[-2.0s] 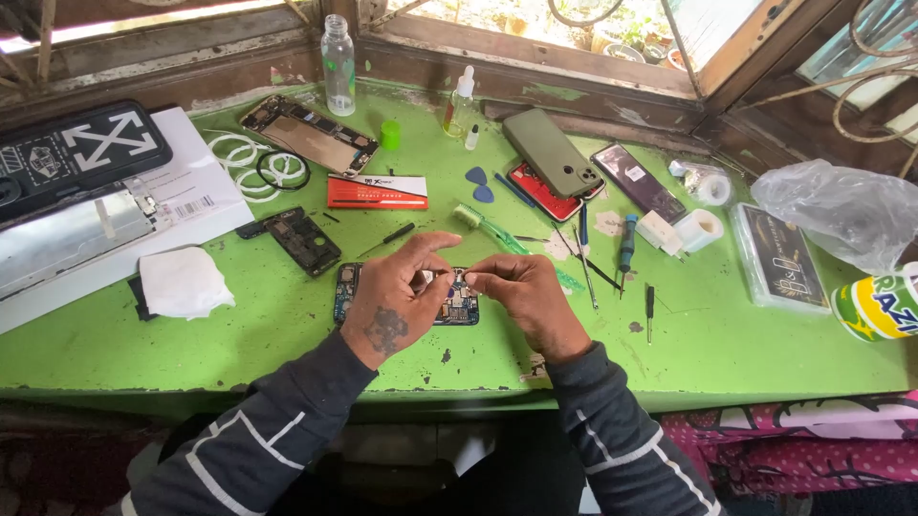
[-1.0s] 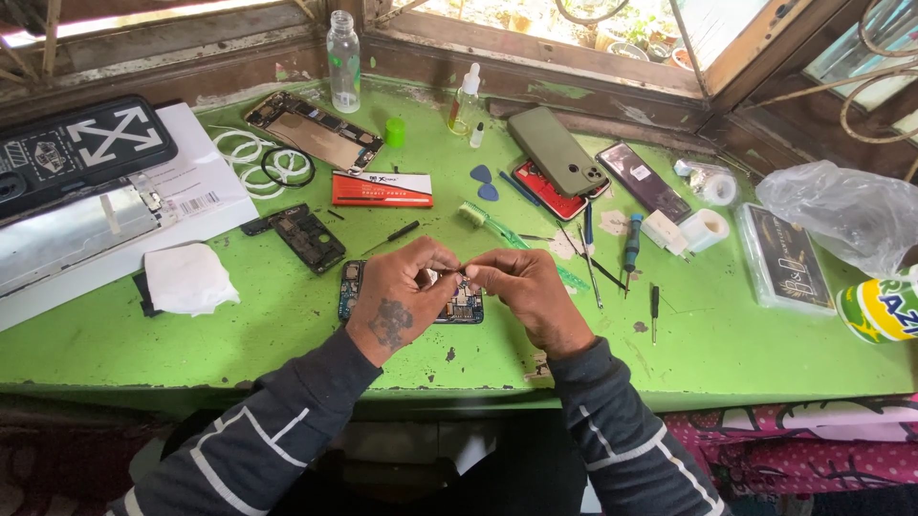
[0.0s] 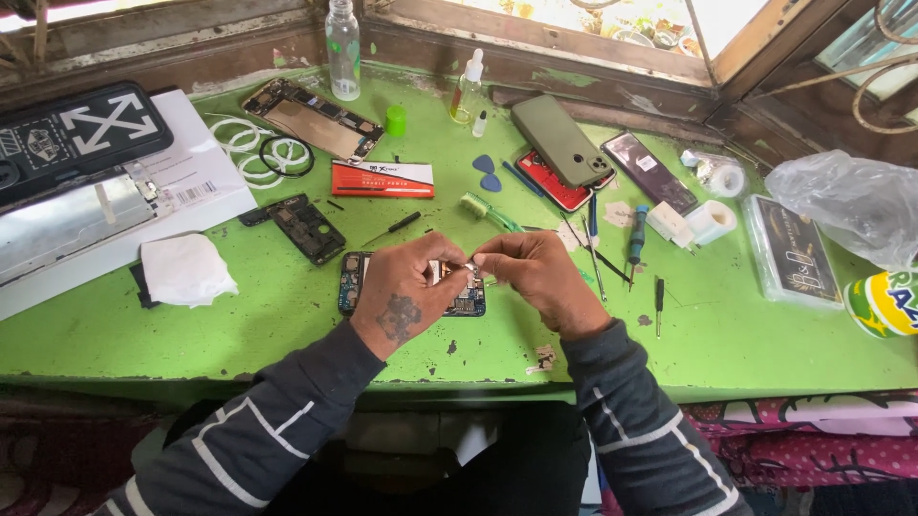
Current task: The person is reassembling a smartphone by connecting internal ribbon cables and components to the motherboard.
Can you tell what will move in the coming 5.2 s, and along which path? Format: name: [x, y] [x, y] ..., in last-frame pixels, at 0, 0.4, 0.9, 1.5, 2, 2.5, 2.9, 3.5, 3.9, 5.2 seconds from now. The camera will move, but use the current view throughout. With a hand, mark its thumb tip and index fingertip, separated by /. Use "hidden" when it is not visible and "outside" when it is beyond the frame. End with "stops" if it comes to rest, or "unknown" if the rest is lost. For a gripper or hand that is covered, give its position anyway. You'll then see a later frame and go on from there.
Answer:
tiny phone component with short ribbon cable: [472, 265] [496, 270] [497, 264] [465, 262] [471, 249] [474, 238] [474, 239] [420, 257] [432, 252] [468, 253]
left hand: [464, 265]/[461, 265] [456, 315]/[461, 254] [455, 316]/[462, 255] [465, 267]/[461, 250] [473, 252]/[475, 241] [471, 240]/[478, 232] [471, 237]/[475, 232] [420, 265]/[420, 252] [436, 256]/[432, 244] [461, 253]/[477, 192]
right hand: [475, 259]/[469, 257] [503, 265]/[495, 263] [505, 260]/[499, 260] [477, 262]/[467, 266] [485, 253]/[474, 254] [487, 242]/[478, 242] [486, 241]/[477, 237] [437, 350]/[437, 328] [450, 325]/[441, 325] [476, 254]/[469, 250]

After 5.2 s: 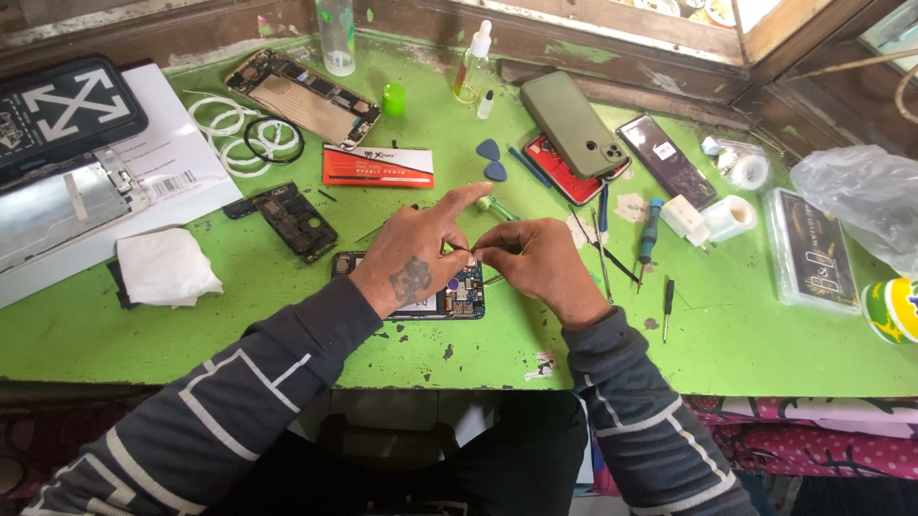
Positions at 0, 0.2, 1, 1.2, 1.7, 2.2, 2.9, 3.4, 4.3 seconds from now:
opened smartphone with white battery and exposed motherboard: [409, 285] [409, 285] [413, 287] [411, 287] [421, 284] [420, 274] [412, 262] [409, 267] [404, 263]
tiny phone component with short ribbon cable: [472, 252] [473, 256] [477, 262] [473, 264] [488, 263] [486, 295] [468, 303] stops
small black screwdriver: [403, 214] [403, 214] [403, 214] [403, 214] [406, 218] [403, 191] stops
left hand: [464, 251]/[484, 187] [465, 251]/[484, 187] [438, 326]/[448, 258] [436, 325]/[452, 264] [410, 322]/[477, 274] [466, 344]/[474, 257] [436, 341]/[461, 271] [440, 347]/[451, 289] [439, 357]/[449, 309]
right hand: [480, 254]/[473, 249] [484, 254]/[476, 250] [487, 255]/[480, 254] [484, 257]/[476, 255] [493, 265]/[480, 267] [502, 285]/[493, 290] [478, 300]/[470, 297] stops

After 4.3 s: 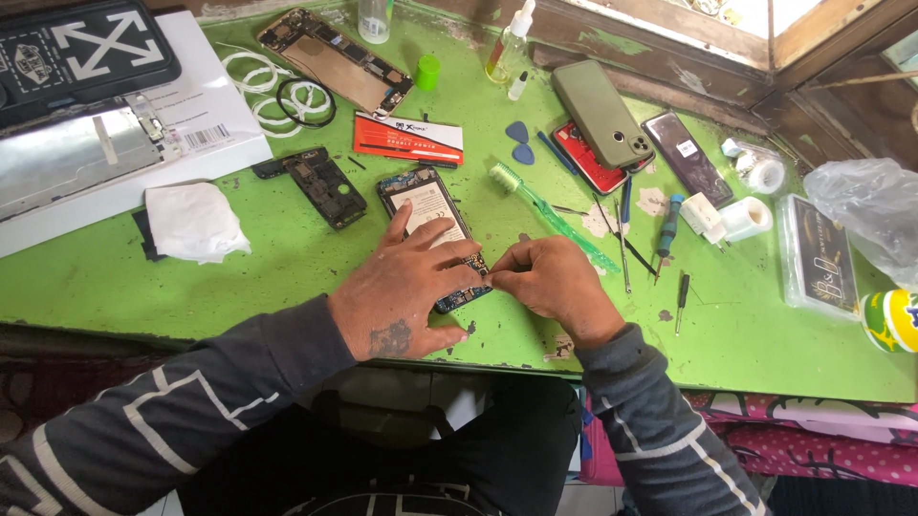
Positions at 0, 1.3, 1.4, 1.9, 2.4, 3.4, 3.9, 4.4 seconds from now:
left hand: [460, 332]/[472, 286] [472, 333]/[476, 290] [474, 334]/[473, 291] [474, 330]/[474, 287] [476, 323]/[472, 287] [470, 318]/[475, 290] stops
right hand: [499, 274]/[489, 274] [494, 278]/[489, 278] [494, 279]/[490, 277] [494, 277]/[489, 273] [502, 270]/[492, 251] [517, 295]/[489, 287] stops

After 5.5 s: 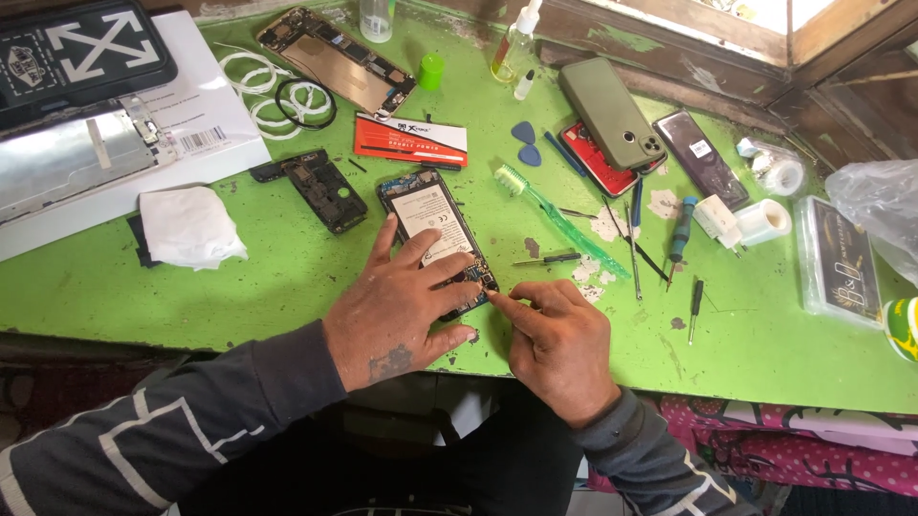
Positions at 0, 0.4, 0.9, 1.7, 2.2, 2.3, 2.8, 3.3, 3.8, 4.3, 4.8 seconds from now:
tiny phone component with short ribbon cable: [486, 292] [488, 292] [489, 294] [497, 291] [496, 296] [495, 296] [479, 330] [486, 318] [494, 305] [503, 290] [491, 295]
left hand: [476, 328]/[474, 295] [474, 332]/[478, 293] [472, 332]/[479, 295] [472, 329]/[483, 294] [472, 331]/[484, 296] [472, 331]/[483, 296] [473, 339]/[489, 301] [476, 333]/[476, 328] [480, 319]/[485, 315] [504, 294]/[519, 273] [489, 292]/[526, 221]
right hand: [521, 310]/[492, 301] [517, 308]/[491, 303] [518, 306]/[494, 304] [506, 296]/[501, 286] [505, 301]/[502, 294] [502, 303]/[499, 292] [526, 312]/[520, 302] [526, 316]/[526, 305] [535, 310]/[530, 306] [516, 285]/[506, 277] [509, 291]/[500, 288]

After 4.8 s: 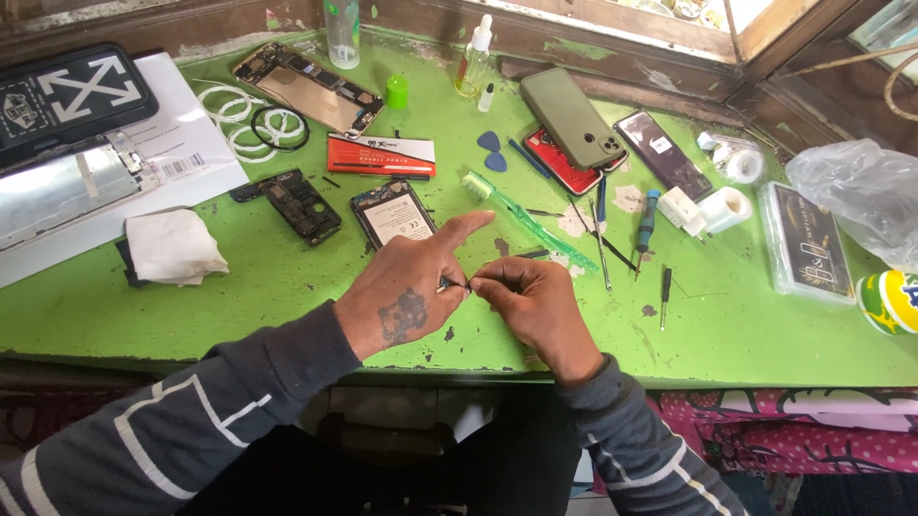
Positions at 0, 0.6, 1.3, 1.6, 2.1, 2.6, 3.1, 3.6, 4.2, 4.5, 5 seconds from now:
left hand: [456, 282]/[485, 214] [453, 285]/[481, 214] [449, 286]/[482, 215] [456, 285]/[500, 217] [452, 294]/[491, 214] [452, 289]/[493, 212] [441, 279]/[477, 225] [426, 308]/[428, 294] [426, 316]/[432, 296] [430, 315]/[437, 294] [438, 321]/[449, 290]
right hand: [476, 281]/[468, 279] [469, 286]/[465, 280] [485, 291]/[472, 282] [485, 303]/[476, 289] [481, 302]/[475, 290] [476, 291]/[469, 289] [480, 281]/[473, 281] [473, 278]/[470, 284] stops

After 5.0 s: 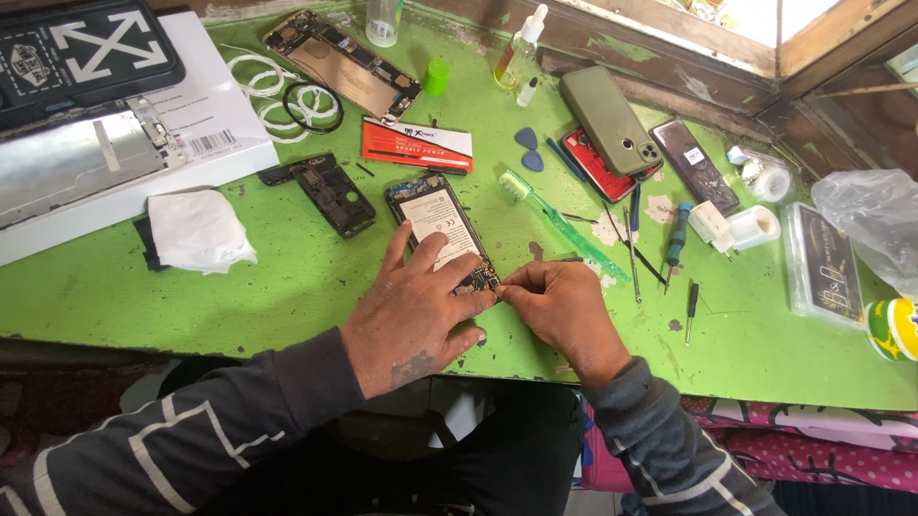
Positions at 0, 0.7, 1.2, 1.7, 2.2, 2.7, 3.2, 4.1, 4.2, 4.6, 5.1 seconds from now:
left hand: [476, 331]/[487, 298] [481, 318]/[486, 298] [460, 310]/[478, 303] [465, 315]/[488, 301] [462, 323]/[485, 300] [474, 322]/[494, 313] [466, 312]/[491, 311] [474, 303]/[494, 308] [473, 303]/[494, 307] [473, 295]/[494, 307] [472, 303]/[490, 309]

